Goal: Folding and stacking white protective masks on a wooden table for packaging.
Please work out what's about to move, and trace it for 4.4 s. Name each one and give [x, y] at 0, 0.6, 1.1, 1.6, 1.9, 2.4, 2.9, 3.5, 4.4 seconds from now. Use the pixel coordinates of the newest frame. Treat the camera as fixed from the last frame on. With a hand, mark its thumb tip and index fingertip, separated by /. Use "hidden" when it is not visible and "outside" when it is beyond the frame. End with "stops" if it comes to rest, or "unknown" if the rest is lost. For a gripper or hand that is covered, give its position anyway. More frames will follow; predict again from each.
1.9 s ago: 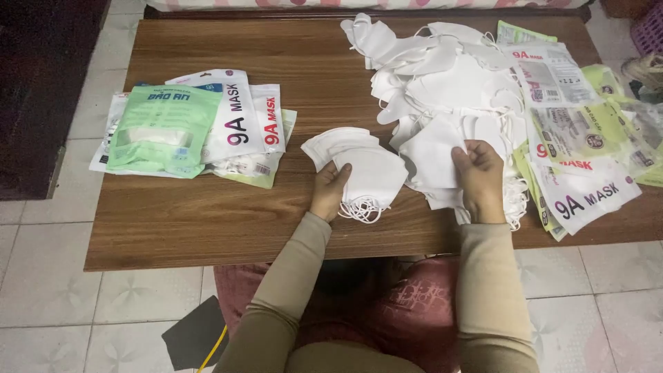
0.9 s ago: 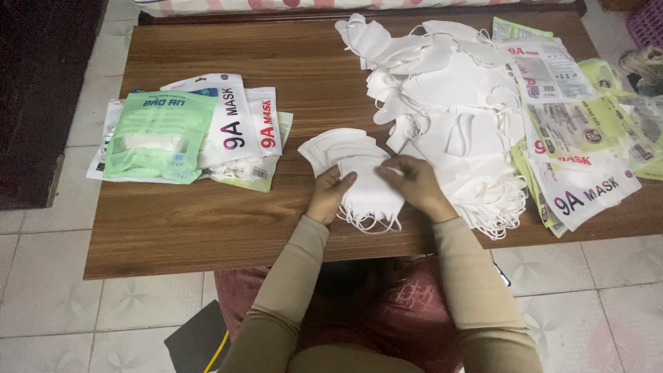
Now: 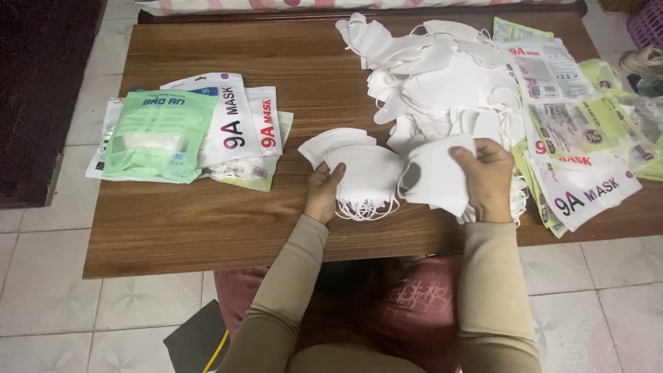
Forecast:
stack of folded white masks: [365, 178] [360, 180] [359, 182] [364, 185] [364, 180] [355, 173] [334, 171] [326, 166] [330, 162]
white folded mask: [437, 174] [416, 185] [380, 179] [368, 185] hidden hidden hidden hidden hidden
small bundle of white masks: hidden hidden hidden hidden hidden hidden [360, 168] [466, 145] [474, 146]
white folded mask: hidden hidden hidden hidden hidden hidden hidden [364, 145] [377, 131]
left hand: [343, 163]/[343, 157] [347, 165]/[348, 162] [347, 164]/[348, 160] [351, 168]/[351, 162] [344, 164]/[344, 157] [334, 154]/[338, 150] [321, 158]/[322, 151] [315, 156]/[318, 151] [315, 153]/[316, 148]
right hand: [453, 147]/[462, 144] [442, 160]/[431, 147] [406, 166]/[408, 175] [385, 174]/[390, 168] [460, 162]/[457, 151] [444, 149]/[446, 135] [341, 163]/[365, 125] [464, 135]/[508, 109] [378, 131]/[398, 110]

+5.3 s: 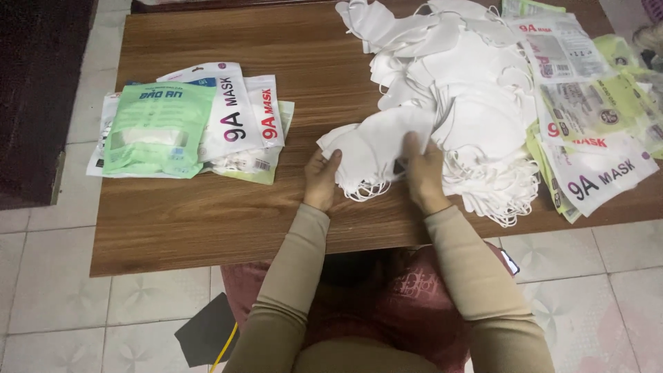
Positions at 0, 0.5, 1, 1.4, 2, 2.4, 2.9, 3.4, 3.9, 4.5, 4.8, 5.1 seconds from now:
stack of folded white masks: [352, 161] [360, 163] [367, 161] [380, 158] [382, 158] [384, 160] [382, 157] [380, 160] [378, 159] [374, 172] [374, 173] [367, 171]
white folded mask: [394, 135] [370, 155] hidden hidden hidden hidden hidden hidden hidden hidden hidden hidden
white folded mask: hidden hidden hidden [471, 129] [469, 128] [477, 130] [390, 148] [377, 156] hidden hidden hidden hidden
white folded mask: hidden hidden hidden hidden hidden hidden hidden hidden [471, 134] [472, 149] [479, 164] [426, 178]
left hand: [339, 151]/[334, 142] [336, 147]/[341, 143] [347, 146]/[345, 143] [358, 147]/[359, 147] [361, 141]/[359, 139] [367, 139]/[366, 142] [367, 140]/[370, 136] [369, 143]/[370, 136] [365, 145]/[368, 135] [362, 155]/[366, 145] stops
right hand: [411, 132]/[408, 134] [379, 147]/[380, 146] [484, 143]/[508, 140] [493, 143]/[516, 134] [492, 143]/[510, 133] [503, 144]/[517, 134] [415, 137]/[422, 129] [441, 130]/[454, 108] [485, 142]/[507, 136] [513, 146]/[519, 144] [518, 155]/[527, 154] [463, 167]/[463, 167]

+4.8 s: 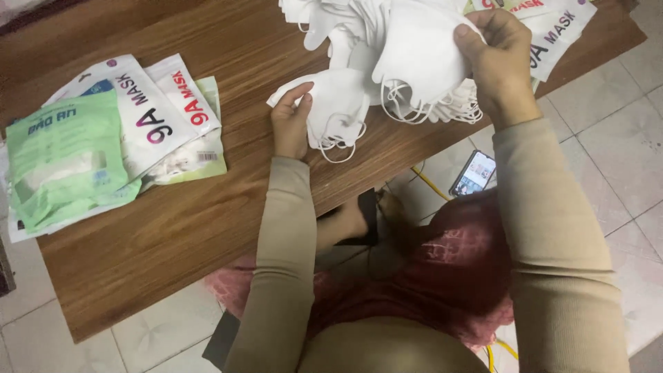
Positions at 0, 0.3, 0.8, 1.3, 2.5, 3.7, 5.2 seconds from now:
white folded mask: [425, 52] [379, 88] [332, 115] [329, 117] [339, 119] [333, 117] hidden
left hand: [310, 95]/[311, 84] [309, 91]/[313, 83] [290, 88]/[311, 91] [294, 89]/[309, 92] [306, 88]/[320, 97] [296, 93]/[308, 92] [305, 98]/[308, 98]
right hand: [458, 26]/[466, 20] [410, 61]/[411, 60] [346, 86]/[348, 81] [343, 93]/[343, 87] [372, 109]/[378, 88] [361, 91]/[361, 89] [394, 47]/[398, 24]

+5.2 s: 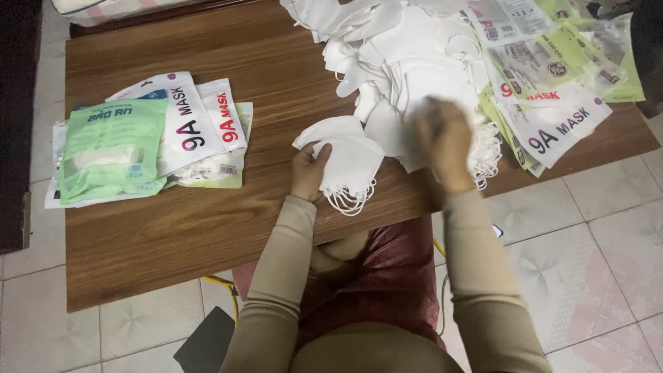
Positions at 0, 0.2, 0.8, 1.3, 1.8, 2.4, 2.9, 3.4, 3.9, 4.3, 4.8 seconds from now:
white folded mask: hidden [434, 94] [385, 128] [354, 161] hidden hidden hidden hidden hidden hidden hidden
white folded mask: hidden hidden hidden hidden [439, 91] [395, 116] [354, 161] hidden hidden hidden hidden
white folded mask: hidden hidden hidden hidden hidden hidden hidden [431, 87] [382, 128] [353, 160] hidden
left hand: [329, 142]/[332, 143] [331, 143]/[333, 143] [329, 143]/[332, 144] [332, 145]/[333, 143] [333, 146]/[324, 126] [329, 140]/[333, 137] [330, 143]/[333, 140] [330, 141]/[332, 138] [330, 139]/[331, 138] [335, 143]/[334, 143] [334, 144]/[335, 137]
right hand: [419, 117]/[427, 98] [443, 105]/[472, 79] [402, 118]/[408, 113] [399, 118]/[403, 109] [452, 105]/[483, 79] [413, 118]/[423, 111] [406, 111]/[416, 97] [452, 93]/[464, 83] [415, 121]/[419, 118] [384, 127]/[391, 117] [446, 92]/[473, 63]

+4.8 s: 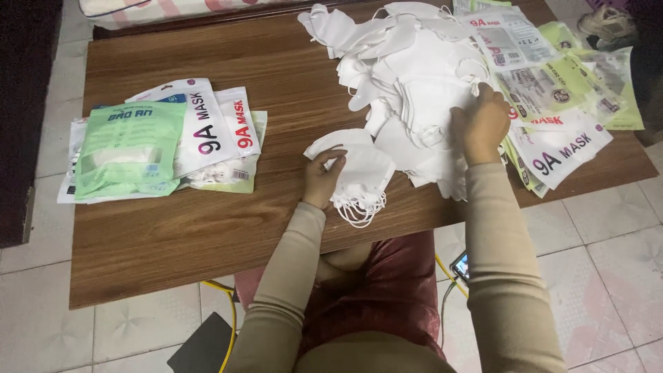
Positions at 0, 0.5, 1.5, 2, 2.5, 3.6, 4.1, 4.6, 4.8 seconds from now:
white folded mask: [439, 106] [393, 143] [367, 166] hidden hidden hidden hidden hidden hidden
white folded mask: hidden hidden [430, 105] [373, 161] [366, 172] hidden hidden hidden hidden
white folded mask: hidden hidden hidden hidden [441, 106] [370, 169] hidden hidden hidden
white folded mask: hidden hidden hidden hidden hidden hidden hidden [445, 142] [386, 152]
right hand: [454, 112]/[481, 87] [421, 131]/[425, 127] [458, 104]/[467, 101] [401, 149]/[407, 147] [452, 99]/[479, 79] [424, 129]/[434, 127] unknown

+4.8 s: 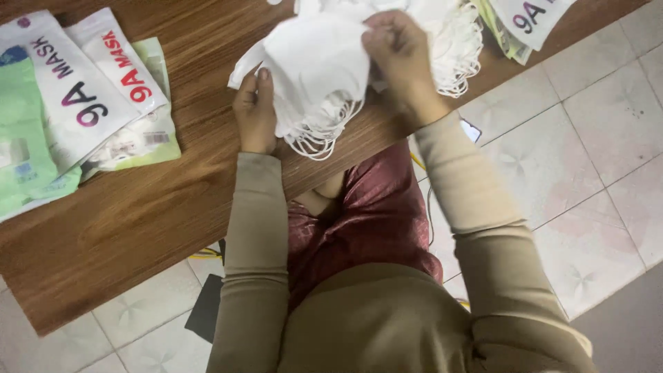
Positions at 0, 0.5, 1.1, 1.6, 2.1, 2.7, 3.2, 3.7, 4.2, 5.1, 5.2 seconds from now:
stack of folded white masks: [300, 98] [303, 96] [298, 100] [299, 101] [299, 103] [309, 103] [303, 100] [284, 112] [252, 81] [250, 98] [240, 100]
white folded mask: [318, 60] [307, 82] [299, 87] [300, 88] hidden hidden hidden hidden hidden hidden hidden
white folded mask: hidden hidden hidden hidden [321, 66] [316, 98] hidden hidden hidden hidden hidden
white folded mask: hidden hidden hidden hidden hidden hidden outside [280, 105] hidden hidden hidden
small bundle of white masks: hidden hidden hidden hidden hidden hidden hidden hidden [297, 99] outside outside
left hand: [263, 71]/[277, 78] [265, 73]/[266, 63] [271, 79]/[279, 76] [269, 79]/[281, 84] [275, 85]/[282, 86] [281, 86]/[280, 82] [273, 89]/[266, 72] [268, 95]/[248, 90] [220, 54]/[218, 49] [221, 87]/[235, 67] [212, 90]/[226, 69]
right hand: [362, 34]/[367, 26] [338, 69]/[342, 53] [328, 84]/[327, 65] [327, 90]/[327, 73] [357, 46]/[359, 38] [341, 29]/[343, 21] outside [298, 104]/[308, 91] [302, 94]/[331, 66] outside outside

